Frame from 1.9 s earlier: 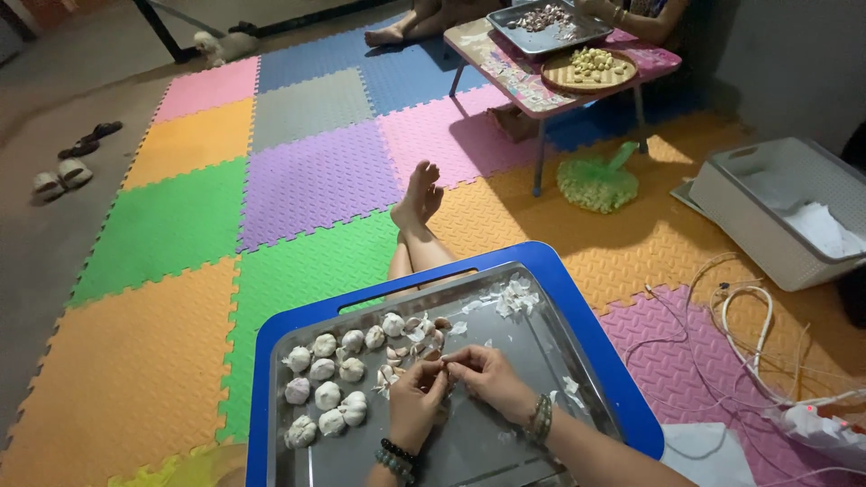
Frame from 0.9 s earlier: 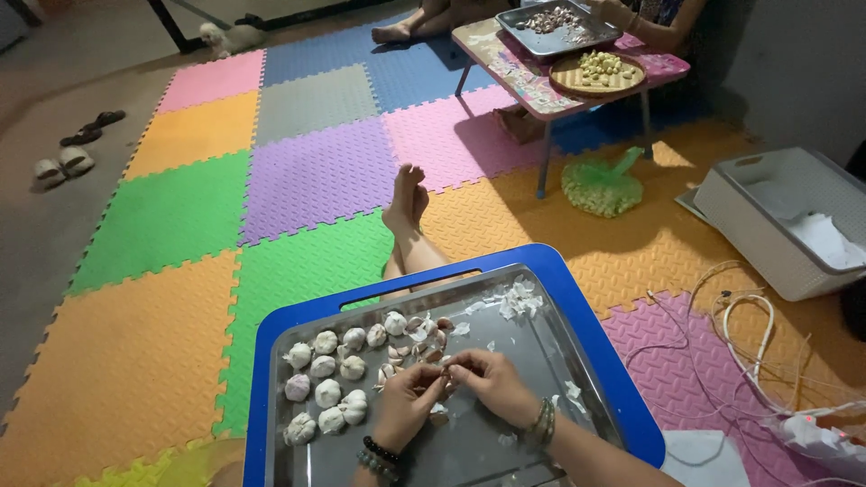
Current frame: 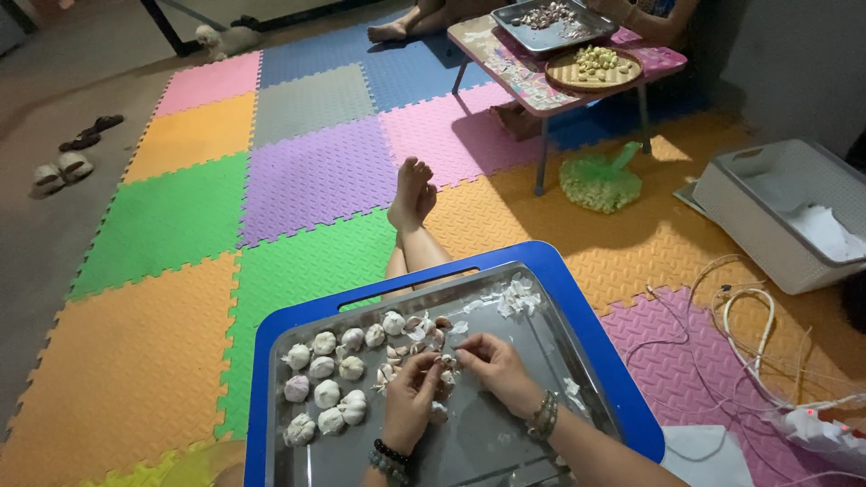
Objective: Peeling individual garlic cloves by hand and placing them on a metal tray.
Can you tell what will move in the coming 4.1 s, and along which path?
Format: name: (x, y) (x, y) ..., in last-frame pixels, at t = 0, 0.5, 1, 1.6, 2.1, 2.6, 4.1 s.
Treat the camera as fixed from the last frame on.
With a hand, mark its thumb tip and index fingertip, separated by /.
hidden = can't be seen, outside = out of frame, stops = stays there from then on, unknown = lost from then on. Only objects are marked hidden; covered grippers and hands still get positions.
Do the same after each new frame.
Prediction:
right hand: (462, 357)/(455, 350) (454, 367)/(444, 361) (452, 367)/(445, 362) (455, 365)/(449, 361) (457, 362)/(451, 358) (459, 359)/(451, 357) (456, 371)/(442, 362)

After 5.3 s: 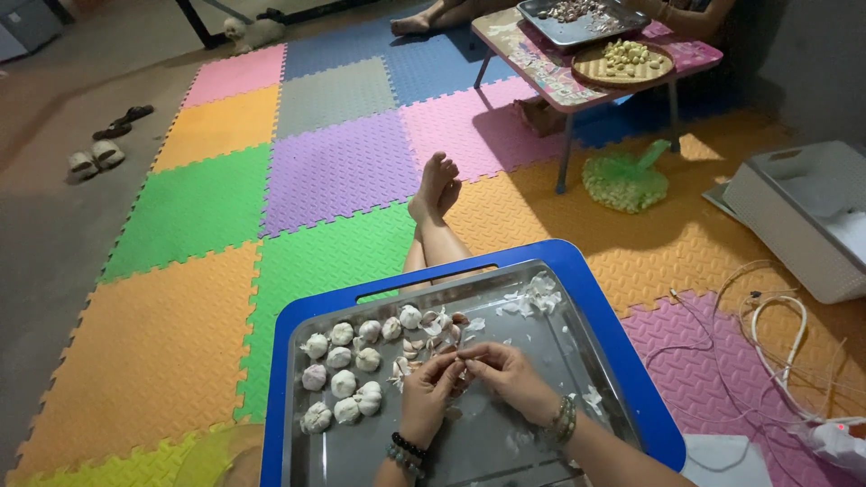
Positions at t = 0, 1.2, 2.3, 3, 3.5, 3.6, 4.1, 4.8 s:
left hand: (458, 368)/(461, 356) (457, 364)/(460, 348) (448, 358)/(447, 344) (457, 360)/(457, 353) (460, 365)/(459, 356) (460, 365)/(460, 355) (448, 360)/(447, 347) (457, 363)/(457, 354)

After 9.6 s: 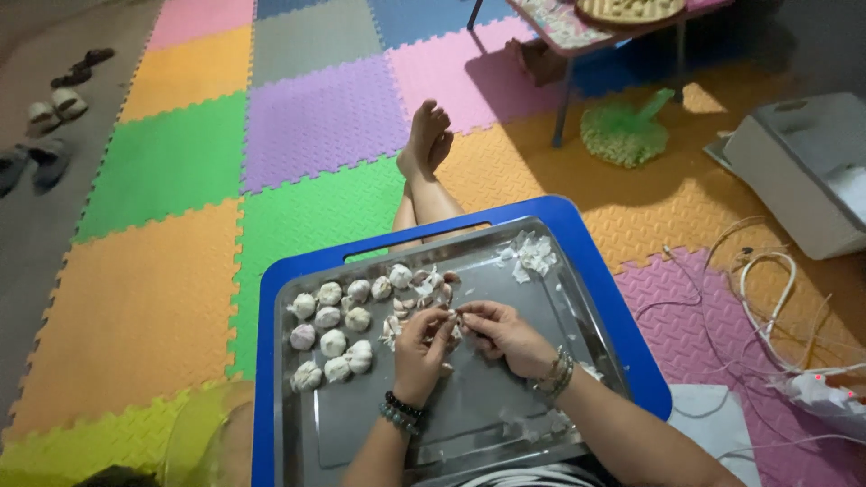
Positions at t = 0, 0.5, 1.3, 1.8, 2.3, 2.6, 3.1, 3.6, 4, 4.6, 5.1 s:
left hand: (451, 328)/(450, 317) (451, 322)/(449, 318) (436, 315)/(433, 312) (452, 318)/(448, 314) (453, 322)/(453, 316) (453, 320)/(448, 315) (452, 322)/(449, 317) (452, 323)/(450, 317) (456, 322)/(453, 320) (446, 318)/(447, 313) (458, 330)/(459, 316)

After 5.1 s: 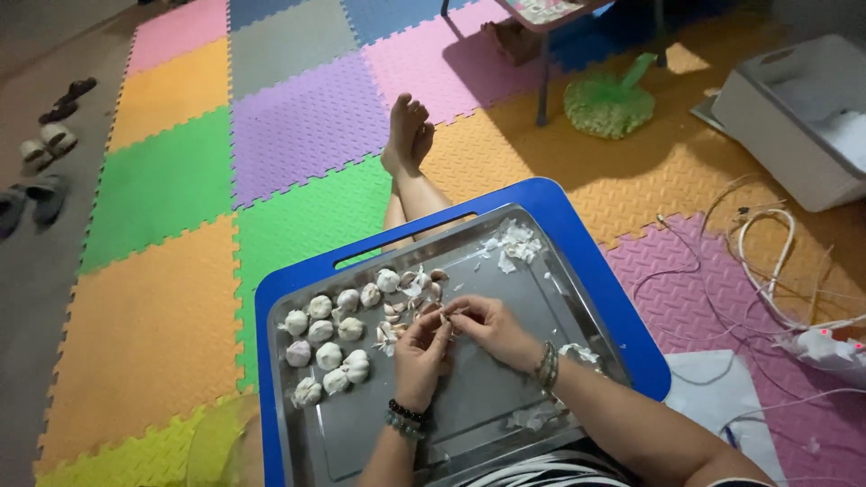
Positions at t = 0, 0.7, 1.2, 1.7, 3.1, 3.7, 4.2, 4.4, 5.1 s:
small garlic clove: (444, 315) (418, 314) (437, 318) (403, 308) (415, 305) (416, 312) (418, 311) (416, 312) (413, 317)
left hand: (446, 329)/(446, 315) (419, 318)/(419, 304) (438, 327)/(438, 315) (403, 311)/(405, 304) (408, 315)/(408, 304) (416, 319)/(407, 302) (419, 319)/(418, 305) (419, 319)/(416, 308) (415, 324)/(408, 311)
right hand: (456, 323)/(444, 315) (449, 324)/(439, 308) (452, 321)/(441, 313) (455, 332)/(447, 312) outside outside outside outside outside

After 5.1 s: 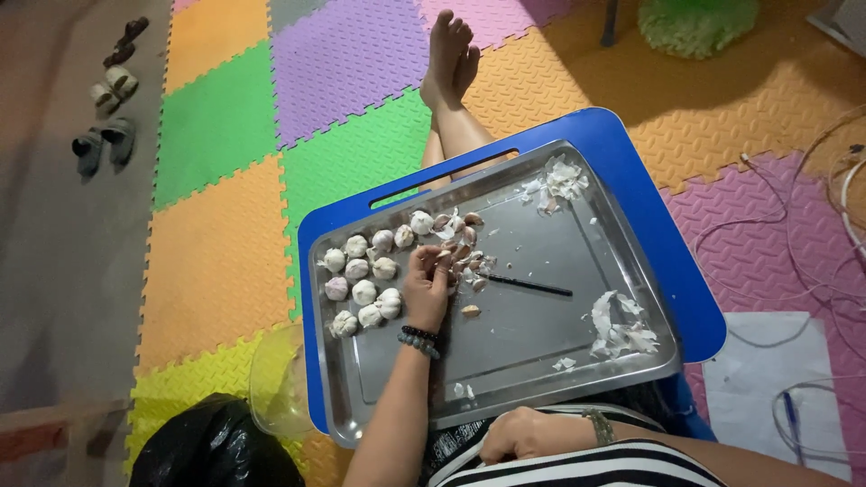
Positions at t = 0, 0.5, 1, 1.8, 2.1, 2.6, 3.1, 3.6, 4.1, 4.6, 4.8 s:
small garlic clove: (442, 256) (447, 254) (449, 255) (266, 282) (254, 339) (260, 373) (266, 413) stops
small black-handled knife: (524, 284) (524, 284) (524, 284) (524, 284) (508, 273) (490, 220) (490, 211) (496, 213) (510, 215) (492, 239) (497, 238)
unpeeled garlic clove: hidden hidden hidden hidden hidden hidden hidden hidden (479, 241) (479, 246) (463, 227)
left hand: (447, 263)/(440, 250) (449, 270)/(443, 257) (451, 266)/(446, 254) (292, 273)/(281, 261) (263, 330)/(255, 322) (419, 274)/(421, 261) (478, 267)/(476, 251) (485, 254)/(475, 256) (483, 248)/(478, 243) (480, 246)/(478, 248) (462, 258)/(465, 226)
right hand: (502, 475)/(514, 462) (505, 478)/(514, 468) (518, 477)/(531, 468) (506, 287)/(509, 274) (515, 277)/(519, 271) (500, 231)/(485, 214) (488, 220)/(481, 208) (491, 221)/(482, 207) (497, 222)/(496, 209) (476, 253)/(479, 243) (477, 252)/(481, 246)

